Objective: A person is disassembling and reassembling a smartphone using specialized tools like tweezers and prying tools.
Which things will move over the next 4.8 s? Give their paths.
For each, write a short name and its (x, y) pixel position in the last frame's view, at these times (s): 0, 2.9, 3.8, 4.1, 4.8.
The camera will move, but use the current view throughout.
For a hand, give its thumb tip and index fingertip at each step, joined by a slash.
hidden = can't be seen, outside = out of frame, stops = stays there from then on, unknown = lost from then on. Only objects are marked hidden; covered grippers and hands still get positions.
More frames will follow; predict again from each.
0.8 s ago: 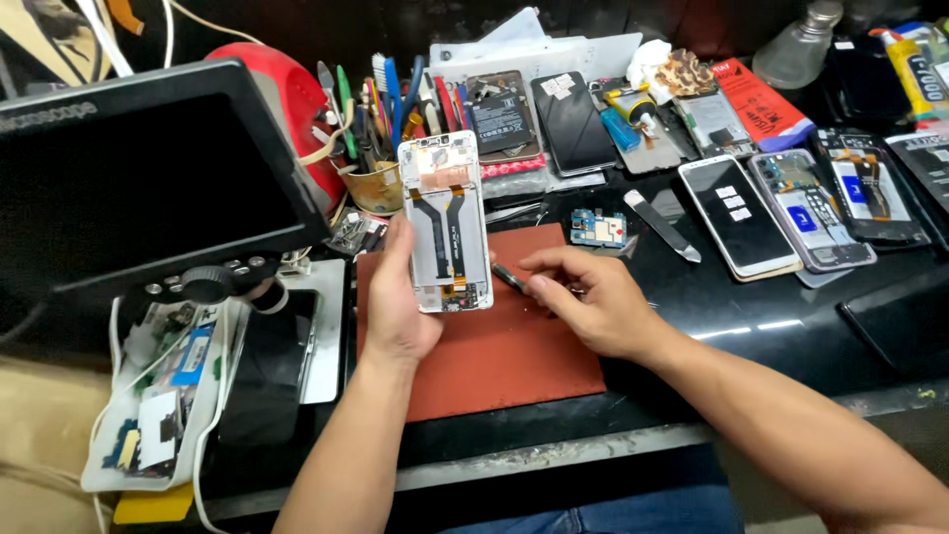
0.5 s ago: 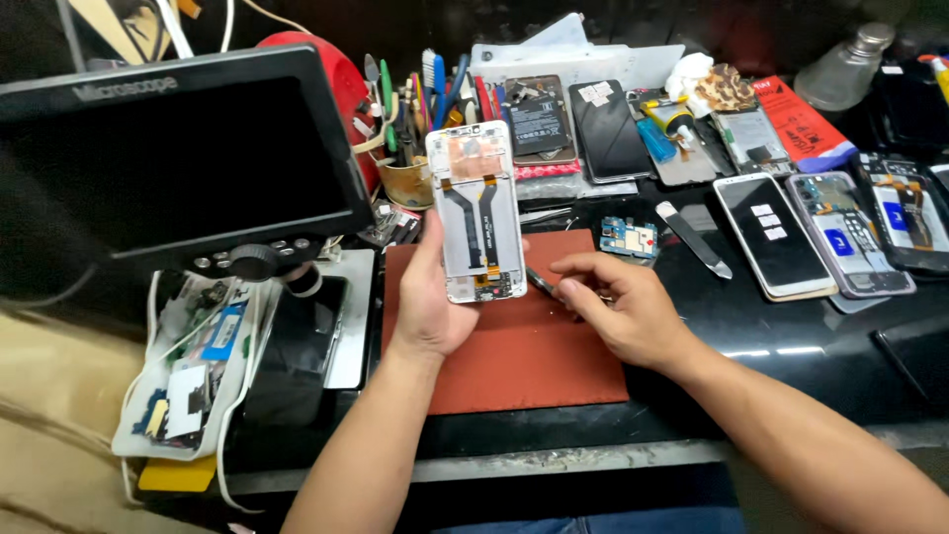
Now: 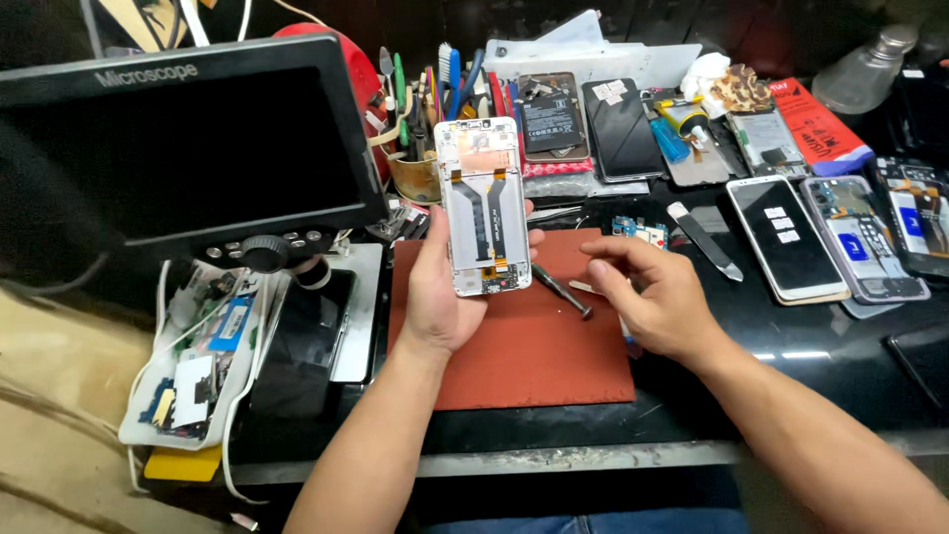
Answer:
white phone frame with flex cables: (483, 208) (561, 110) (550, 120) stops
black phone frame with battery: (919, 217) (919, 217) (932, 202) outside (518, 242)
left hand: (437, 203)/(494, 184) (567, 104)/(538, 86) (580, 176)/(564, 148) (565, 234)/(551, 200) (515, 246)/(514, 221)
right hand: (595, 264)/(584, 251) (813, 512)/(790, 522) (905, 223)/outside (927, 209)/outside (664, 234)/(657, 209)

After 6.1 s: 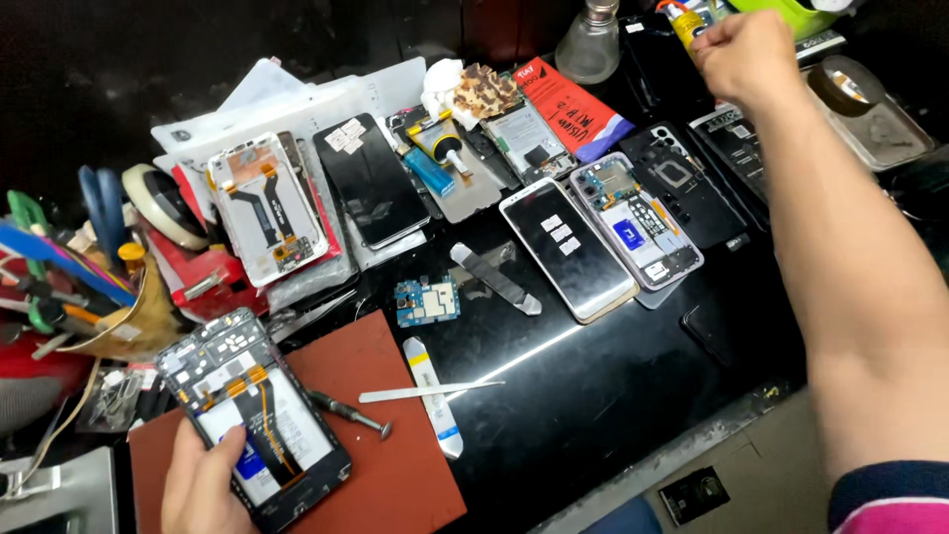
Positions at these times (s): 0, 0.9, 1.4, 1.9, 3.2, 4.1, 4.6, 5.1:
black phone frame with battery: (255, 420) (244, 407) (238, 406) (241, 405) (240, 409) (149, 431) (188, 431) (206, 440)
blue phone motherboard: (427, 301) (427, 301) (427, 301) (427, 301) (427, 301) (420, 297) (383, 241) (227, 291)
yellow T-7000 glue tube: (691, 28) (682, 18) (677, 16) (672, 13) (671, 10) hidden hidden hidden
black phone screen with small sticker: (657, 59) (657, 59) (685, 21) (657, 32) (640, 48) (640, 48) hidden hidden
left hand: (237, 429)/(229, 382) (228, 419)/(218, 385) (226, 418)/(216, 383) (225, 415)/(219, 380) (216, 421)/(202, 381) (146, 442)/(105, 403) (178, 450)/(153, 410) (192, 455)/(180, 415)
right hand: (696, 54)/(691, 50) (625, 61)/(687, 32) (669, 42)/(724, 28) (672, 43)/(657, 37) (622, 59)/(671, 22) (369, 312)/(368, 278) (381, 281)/(375, 254) (216, 304)/(203, 277)

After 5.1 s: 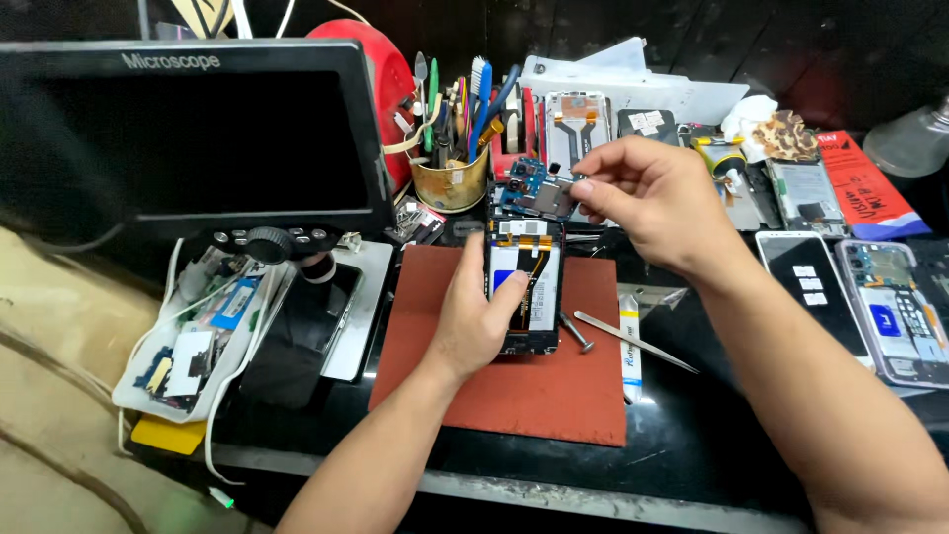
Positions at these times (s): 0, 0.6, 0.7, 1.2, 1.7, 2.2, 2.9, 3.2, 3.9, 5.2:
black phone frame with battery: (525, 270) (527, 273) (526, 273) (531, 274) (530, 274) (538, 275) (530, 285) (524, 294) (526, 312) (504, 299)
blue phone motherboard: (540, 190) (529, 209) (529, 208) (533, 211) (532, 214) (540, 216) (533, 226) (525, 236) (532, 258) (497, 246)
left hand: (522, 272)/(522, 244) (523, 273)/(521, 244) (523, 273)/(520, 242) (522, 284)/(525, 244) (532, 289)/(524, 247) (534, 301)/(535, 246) (501, 257)/(526, 261) (495, 256)/(495, 287) (499, 254)/(505, 299) (505, 252)/(503, 257)
right hand: (580, 185)/(580, 163) (566, 201)/(568, 182) (566, 201)/(568, 182) (568, 199)/(573, 178) (567, 201)/(568, 181) (573, 202)/(574, 184) (571, 217)/(576, 201) (558, 227)/(566, 205) (533, 252)/(529, 236) (514, 247)/(508, 256)

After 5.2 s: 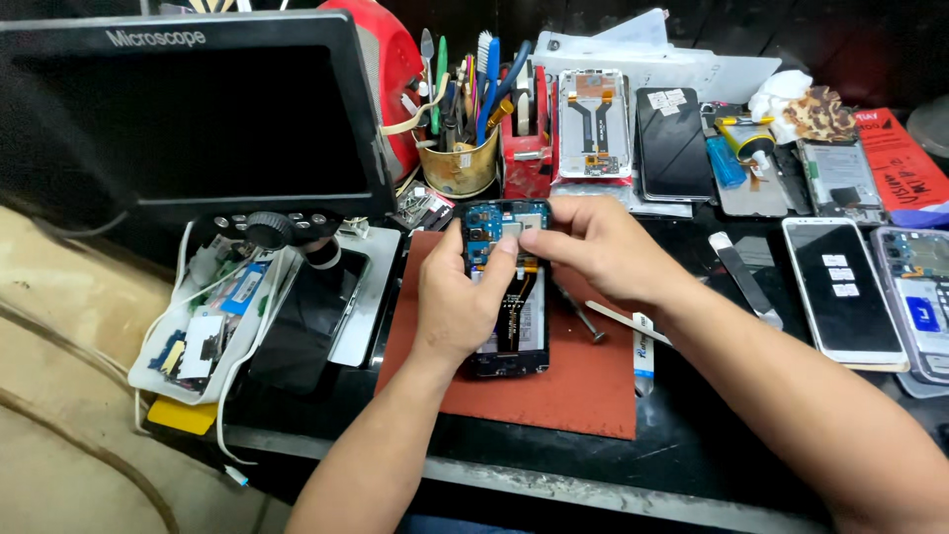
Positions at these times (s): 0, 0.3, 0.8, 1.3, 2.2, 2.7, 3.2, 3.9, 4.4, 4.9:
black phone frame with battery: (509, 288) (521, 271) (522, 269) (518, 271) (511, 278) (505, 272) (521, 262) (517, 266) (511, 269) (501, 266)
blue phone motherboard: (504, 233) (519, 217) (520, 215) (517, 218) (508, 228) (500, 225) (513, 208) (512, 212) (504, 210) (494, 210)
left hand: (510, 239)/(508, 244) (535, 259)/(518, 223) (530, 253)/(514, 216) (520, 245)/(513, 221) (508, 256)/(507, 225) (502, 257)/(488, 210) (506, 244)/(513, 208) (497, 240)/(503, 219) (512, 248)/(501, 213) (502, 243)/(492, 211)
right hand: (520, 234)/(513, 243) (529, 217)/(516, 215) (530, 213)/(520, 213) (530, 217)/(518, 220) (530, 231)/(528, 243) (509, 247)/(498, 235) (525, 231)/(514, 219) (521, 234)/(509, 220) (524, 237)/(508, 217) (554, 220)/(531, 204)

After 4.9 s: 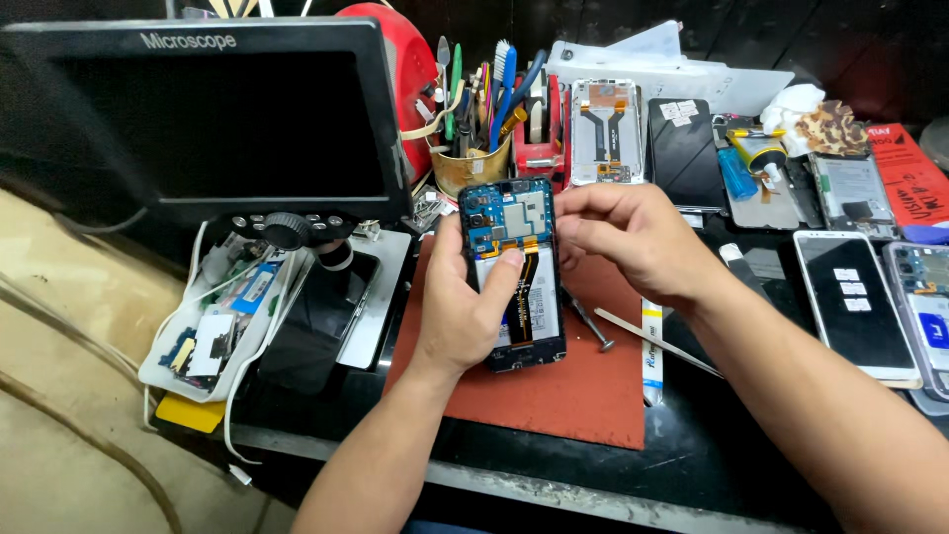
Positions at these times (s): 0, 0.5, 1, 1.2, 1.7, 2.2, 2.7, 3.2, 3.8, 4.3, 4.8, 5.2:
black phone frame with battery: (512, 273) (517, 274) (518, 274) (519, 275) (520, 280) (511, 269) (536, 270) (533, 272) (550, 301) (546, 300) (541, 301) (532, 296)
blue phone motherboard: (506, 217) (517, 224) (519, 226) (518, 227) (511, 224) (491, 215) (491, 233) (491, 238) (495, 257) (492, 257) stops
left hand: (513, 250)/(504, 218) (524, 266)/(507, 228) (525, 270)/(506, 234) (527, 271)/(506, 232) (520, 265)/(504, 227) (509, 253)/(490, 216) (512, 247)/(459, 184) (518, 255)/(475, 199) (510, 255)/(485, 224) (511, 256)/(487, 229) (509, 260)/(488, 233) (507, 267)/(483, 234)
right hand: (564, 228)/(542, 212) (568, 223)/(544, 215) (569, 225)/(545, 217) (567, 226)/(547, 220) (570, 218)/(546, 218) (552, 246)/(528, 213) (544, 267)/(528, 257) (547, 252)/(532, 255) (551, 266)/(534, 275) (544, 271)/(530, 278) (536, 275)/(527, 281) (529, 276)/(522, 280)

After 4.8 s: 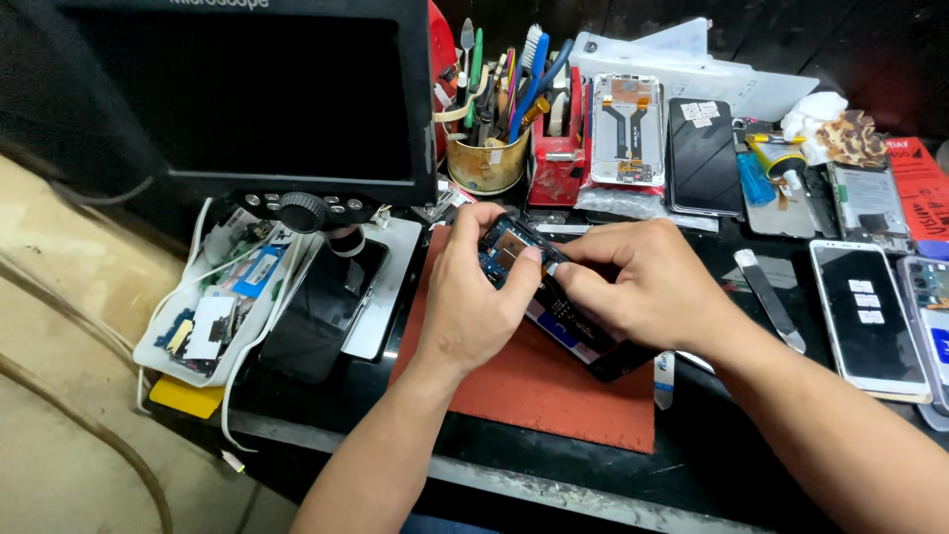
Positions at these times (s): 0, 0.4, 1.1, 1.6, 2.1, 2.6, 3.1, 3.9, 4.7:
black phone frame with battery: (564, 297) (556, 291) (549, 286) (545, 287) (541, 291) (537, 290) (538, 291) (534, 237) (531, 242)
blue phone motherboard: (512, 249) (510, 251) (507, 250) (505, 254) (502, 257) (501, 257) (502, 259) (526, 170) (527, 177)
silver tweezers: (694, 360) (694, 360) (694, 360) (694, 360) (694, 360) (694, 360) (694, 360) (694, 360) (669, 337)
left hand: (533, 253)/(511, 224) (530, 261)/(506, 225) (531, 259)/(506, 217) (527, 261)/(502, 222) (525, 264)/(499, 223) (517, 268)/(498, 222) (521, 266)/(498, 224) (543, 259)/(522, 194) (530, 247)/(521, 200)
right hand: (560, 270)/(549, 276) (556, 271)/(547, 275) (559, 270)/(548, 270) (554, 273)/(541, 267) (546, 281)/(539, 278) (545, 279)/(541, 279) (545, 280)/(541, 279) (584, 222)/(561, 211) (691, 369)/(691, 355)

